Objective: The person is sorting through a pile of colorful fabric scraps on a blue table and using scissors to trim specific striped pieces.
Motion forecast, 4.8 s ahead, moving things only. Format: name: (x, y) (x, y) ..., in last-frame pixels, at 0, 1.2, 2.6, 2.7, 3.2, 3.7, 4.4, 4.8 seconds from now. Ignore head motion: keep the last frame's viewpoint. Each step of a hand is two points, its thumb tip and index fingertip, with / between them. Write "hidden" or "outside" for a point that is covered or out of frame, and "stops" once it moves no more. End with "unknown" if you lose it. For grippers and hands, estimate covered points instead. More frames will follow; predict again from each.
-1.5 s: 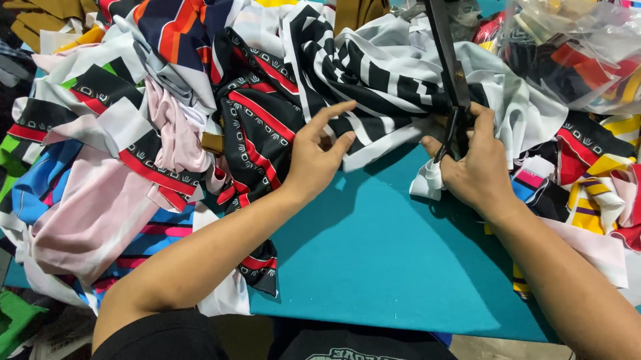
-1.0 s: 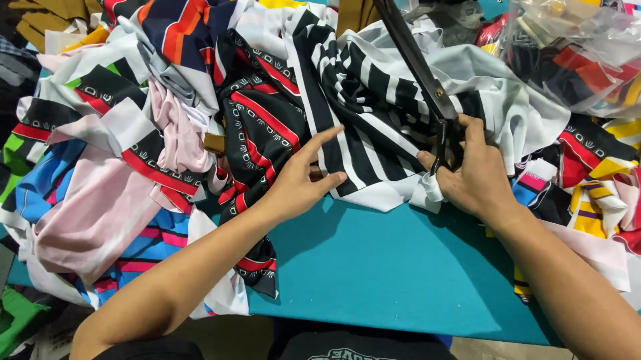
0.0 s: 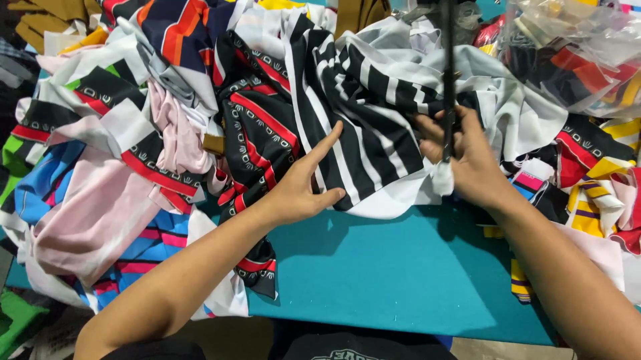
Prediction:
large black scissors with cloth-wrapped handle: (450, 80) (414, 65) (432, 103) (433, 102) (462, 97) (420, 122) (424, 120) (424, 117)
black and white striped fabric: (386, 115) (376, 121) (382, 105) (388, 108) (388, 107) (385, 104) (379, 100) (380, 102)
left hand: (341, 191)/(342, 124) (356, 220)/(353, 179) (378, 158)/(388, 131) (379, 162)/(385, 125) (364, 151)/(385, 145) (362, 147)/(381, 144) (357, 137)/(380, 130) (368, 150)/(389, 156)
right hand: (423, 146)/(435, 114) (393, 129)/(408, 95) (419, 159)/(450, 123) (421, 158)/(451, 122) (433, 158)/(463, 120) (416, 184)/(414, 161) (420, 180)/(421, 159) (419, 175)/(422, 149)

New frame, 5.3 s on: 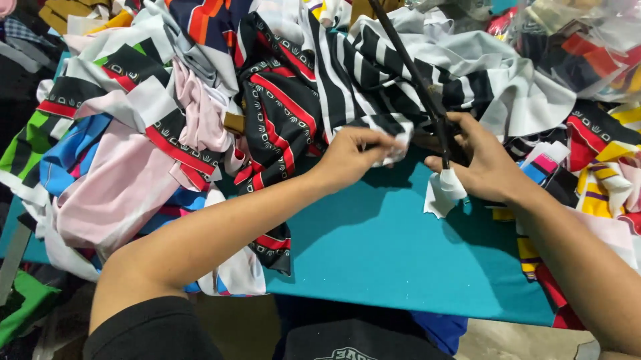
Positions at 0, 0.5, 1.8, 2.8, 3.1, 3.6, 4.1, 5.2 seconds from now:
large black scissors with cloth-wrapped handle: (433, 102) (459, 94) (438, 190) (414, 165) (412, 168) (407, 171) (409, 170) (413, 171)
black and white striped fabric: (393, 82) (410, 77) (427, 78) (423, 75) stops
left hand: (390, 150)/(404, 145) (385, 100)/(405, 80) (388, 93)/(389, 42) (385, 108)/(376, 43) (388, 114)/(380, 47) (388, 114)/(379, 47) (380, 95)/(381, 54) (394, 116)/(386, 49)
right hand: (428, 161)/(432, 121) (486, 150)/(452, 132) (491, 263)/(452, 208) (448, 231)/(409, 196) (435, 233)/(406, 199) (416, 233)/(400, 204) (419, 229)/(401, 203) (413, 235)/(403, 207)

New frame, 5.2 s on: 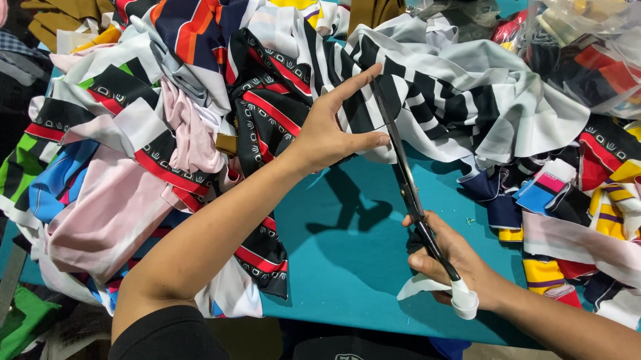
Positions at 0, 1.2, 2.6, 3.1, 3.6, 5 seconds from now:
left hand: (387, 139)/(378, 67) (373, 117)/(373, 65) (378, 116)/(373, 65) (388, 132)/(376, 63) stops
right hand: (410, 261)/(400, 229) (410, 262)/(397, 229) (408, 262)/(400, 229) (419, 270)/(403, 230) (417, 266)/(403, 230) (413, 272)/(401, 230)

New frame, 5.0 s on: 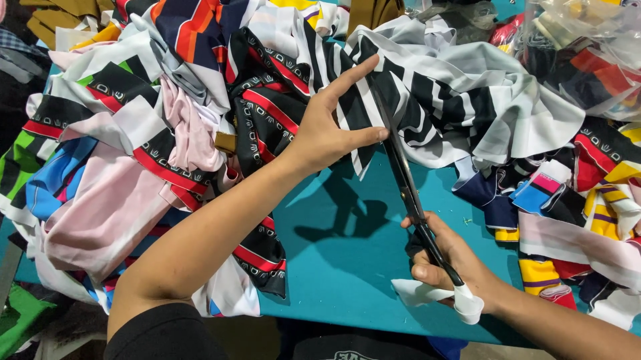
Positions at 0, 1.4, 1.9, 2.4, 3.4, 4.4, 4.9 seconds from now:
left hand: (385, 133)/(376, 63) (387, 135)/(377, 63) (373, 109)/(372, 60) (384, 134)/(376, 58) (385, 138)/(375, 62) (383, 138)/(373, 62) (372, 112)/(372, 60)

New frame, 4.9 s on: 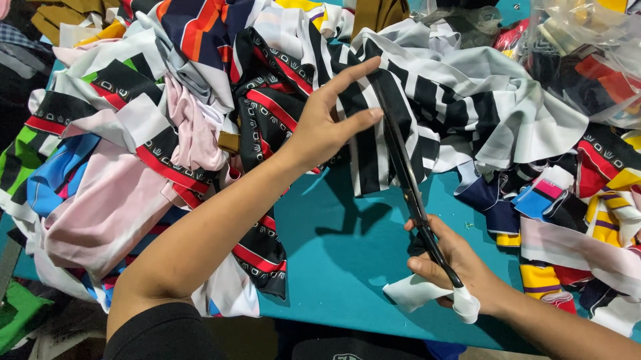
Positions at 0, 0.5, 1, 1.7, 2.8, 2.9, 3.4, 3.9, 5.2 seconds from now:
left hand: (377, 114)/(378, 62) (386, 135)/(379, 63) (385, 126)/(378, 62) (389, 137)/(379, 66) (383, 120)/(379, 66) (377, 111)/(377, 66) (388, 132)/(376, 62) stops

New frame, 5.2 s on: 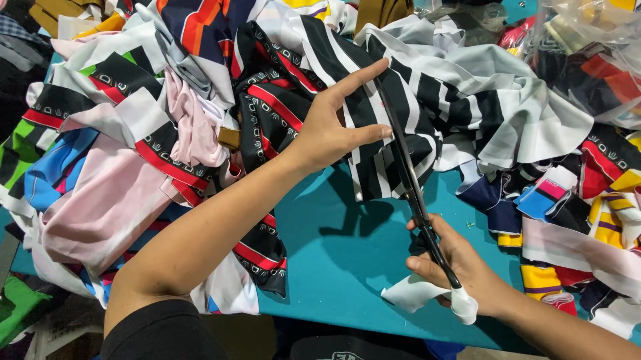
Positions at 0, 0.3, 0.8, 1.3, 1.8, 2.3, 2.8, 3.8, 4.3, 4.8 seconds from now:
left hand: (390, 128)/(383, 61) (378, 108)/(380, 61) (391, 131)/(379, 58) (392, 135)/(380, 60) (393, 134)/(381, 61) (387, 120)/(382, 63) (392, 126)/(383, 63) (398, 142)/(377, 62) (402, 146)/(381, 62) (382, 114)/(378, 63)

